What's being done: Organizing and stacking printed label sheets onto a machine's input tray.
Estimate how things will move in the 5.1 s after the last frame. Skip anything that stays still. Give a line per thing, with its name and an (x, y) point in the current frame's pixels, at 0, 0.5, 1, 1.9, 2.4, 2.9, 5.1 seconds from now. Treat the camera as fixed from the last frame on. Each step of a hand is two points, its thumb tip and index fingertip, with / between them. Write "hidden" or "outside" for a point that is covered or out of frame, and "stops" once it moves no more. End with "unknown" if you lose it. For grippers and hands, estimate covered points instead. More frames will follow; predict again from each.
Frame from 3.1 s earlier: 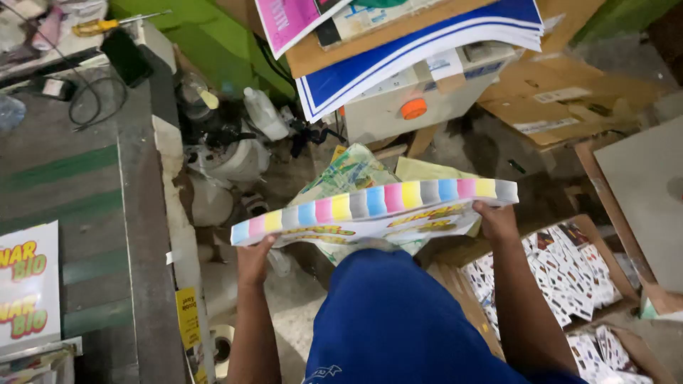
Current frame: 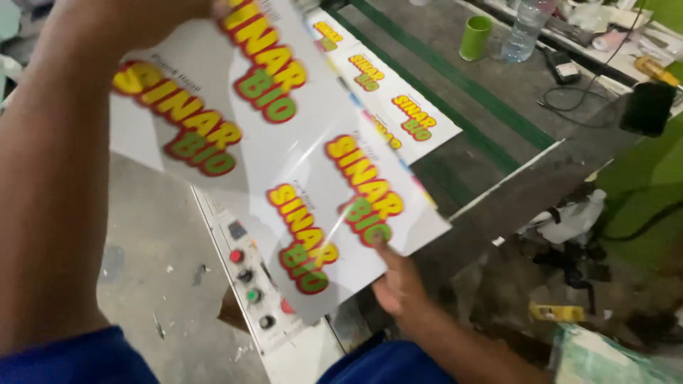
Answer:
stack of printed label sheets: (272, 149) (268, 163) (287, 183) (289, 171) stops
SINAR BIO label sheet: hidden hidden hidden hidden (289, 158) (287, 165) (322, 154)
left hand: (226, 12)/outside (256, 79)/(223, 66) (272, 108)/(252, 87) (348, 254)/(324, 220) (327, 257)/(327, 239) (322, 251)/(320, 246) (380, 224)/(379, 210)
right hand: (378, 237)/(369, 223) (342, 219)/(338, 218) (348, 228)/(342, 227) (383, 241)/(367, 235) (447, 230)/(430, 231) (460, 233)/(443, 234) (457, 252)/(449, 248)

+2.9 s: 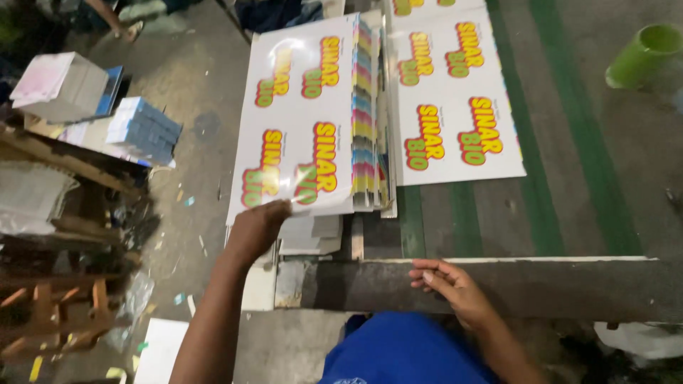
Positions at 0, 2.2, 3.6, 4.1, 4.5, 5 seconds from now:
SINAR BIO label sheet: (296, 119) (302, 123) (481, 201) (480, 206) stops
left hand: (284, 215)/(288, 209) (325, 225)/(328, 213) (235, 242)/(222, 245) stops
right hand: (429, 275)/(416, 265) (448, 283)/(446, 275) (536, 315)/(539, 298) (538, 307)/(540, 292) (543, 306)/(541, 292) (542, 304)/(544, 292)

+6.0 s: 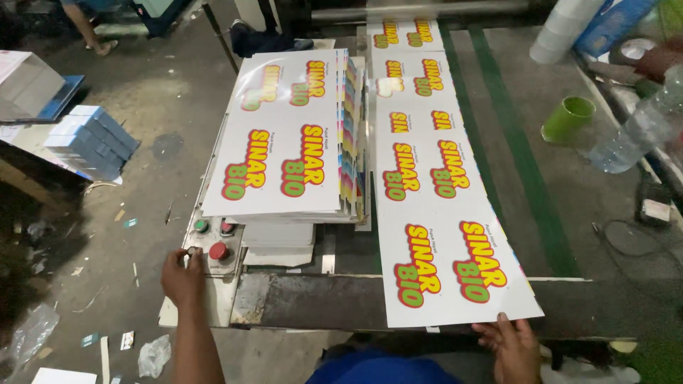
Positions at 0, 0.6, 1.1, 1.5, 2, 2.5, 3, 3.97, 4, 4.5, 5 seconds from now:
SINAR BIO label sheet: (443, 215) (441, 213) (441, 213) (429, 212) (424, 185) (406, 89) stops
SINAR BIO label sheet: hidden hidden hidden (284, 131) (283, 141) (292, 155) (358, 187) (450, 228) (450, 227) (446, 226) (436, 204)
left hand: (199, 253)/(184, 255) (197, 252)/(185, 251) (201, 251)/(177, 246) (302, 233)/(287, 206) (292, 230)/(286, 213) (309, 235)/(308, 224) (398, 302)/(392, 282) (200, 250)/(188, 256) (200, 249)/(188, 256) (197, 251)/(187, 253) (284, 228)/(264, 207)
right hand: (500, 316)/(500, 307) (500, 315)/(500, 305) (500, 316)/(496, 306) (493, 311)/(490, 303) (481, 263)/(477, 258) (460, 272)/(459, 262) (420, 276)/(414, 276) (506, 332)/(506, 323) (507, 332)/(506, 323) (501, 329)/(499, 323) (480, 295)/(478, 294)

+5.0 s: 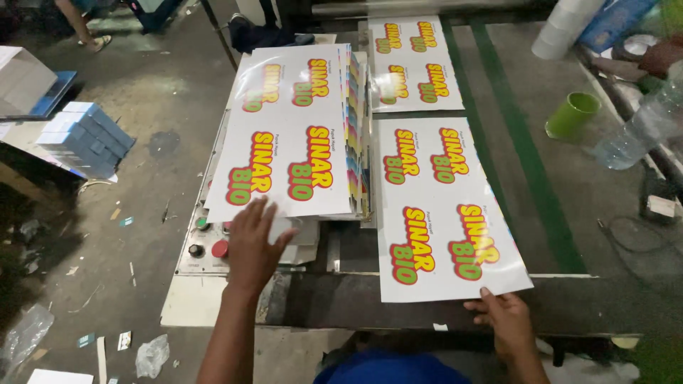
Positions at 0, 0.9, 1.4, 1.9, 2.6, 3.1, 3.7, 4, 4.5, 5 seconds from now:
SINAR BIO label sheet: (440, 201) (420, 32) stops
SINAR BIO label sheet: (285, 130) (323, 164) (384, 190) (462, 220) (443, 207) (426, 61) stops
SINAR BIO label sheet: hidden (279, 180) (297, 181) (306, 169) (279, 170) (292, 182) (354, 194) (395, 204) (447, 226) (445, 228)
SINAR BIO label sheet: hidden hidden hidden hidden hidden hidden (279, 130) (279, 130) (285, 136) (294, 157)
left hand: (287, 226)/(266, 205) (357, 261)/(357, 244) (378, 293)/(370, 269) (300, 265)/(305, 238) (298, 255)/(298, 232) (321, 270)/(322, 240) (404, 323)/(400, 277) (331, 243)/(316, 209) (290, 236)/(287, 218) (304, 244)/(302, 234)
right hand: (482, 291)/(480, 289) (428, 274)/(422, 257) (459, 284)/(453, 278) (512, 317)/(510, 310) (483, 293)/(481, 286) (476, 287)/(478, 274) (434, 292)/(427, 289) (475, 306)/(467, 304) (511, 328)/(506, 320) (502, 334)/(499, 327)

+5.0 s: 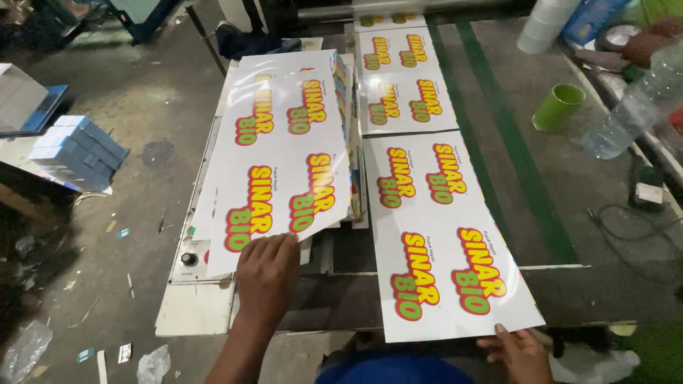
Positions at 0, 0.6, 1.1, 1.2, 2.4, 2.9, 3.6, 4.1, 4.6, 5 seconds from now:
SINAR BIO label sheet: (438, 224) (427, 183) (390, 49) (390, 49) (390, 49) (390, 49) (390, 49) (390, 49) (390, 49) hidden
SINAR BIO label sheet: (280, 160) (282, 168) (333, 197) (347, 201) (448, 228) (429, 208) (393, 98) stops
SINAR BIO label sheet: hidden hidden (261, 143) (261, 143) (279, 164) (275, 168) (321, 206) (385, 207) (421, 222) (448, 234)
left hand: (295, 246)/(292, 236) (306, 261)/(305, 247) (386, 305)/(387, 284) (396, 312)/(397, 290) (292, 251)/(293, 233) (299, 254)/(297, 238) (384, 304)/(384, 278) (340, 276)/(328, 258) (193, 256)/(180, 265) (193, 256)/(182, 258)
right hand: (497, 327)/(494, 320) (479, 265)/(478, 258) (416, 297)/(408, 285) (421, 293)/(413, 291) (508, 335)/(505, 325) (485, 301)/(482, 300) (424, 309)/(417, 291) (477, 300)/(476, 279) unknown

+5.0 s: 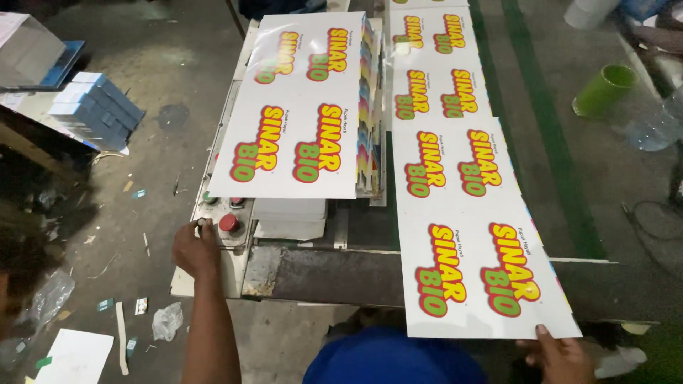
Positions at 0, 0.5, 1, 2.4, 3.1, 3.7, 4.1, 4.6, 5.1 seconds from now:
SINAR BIO label sheet: (467, 219) (456, 205) (449, 159) outside stops
SINAR BIO label sheet: (292, 102) (292, 102) (296, 108) (471, 208) (458, 189) (456, 132) stops
SINAR BIO label sheet: hidden hidden hidden (293, 111) (297, 126) (317, 154) (354, 179) (441, 200) (458, 220)
SINAR BIO label sheet: hidden hidden hidden hidden hidden (286, 108) (286, 108) (286, 108) (293, 127)
left hand: (208, 223)/(198, 225) (212, 213)/(188, 206) (303, 211)/(298, 196) (323, 221)/(312, 198) (319, 219)/(316, 211) (369, 271)/(371, 250) (410, 300)/(406, 272) (327, 218)/(302, 185) (303, 218)/(300, 208)
right hand: (539, 329)/(538, 319) (517, 311)/(514, 305) (498, 239)/(495, 235) (502, 306)/(500, 299) (487, 274)/(484, 271) (446, 284)/(437, 272) (437, 280)/(426, 276) (516, 313)/(510, 308) (525, 331)/(523, 318)

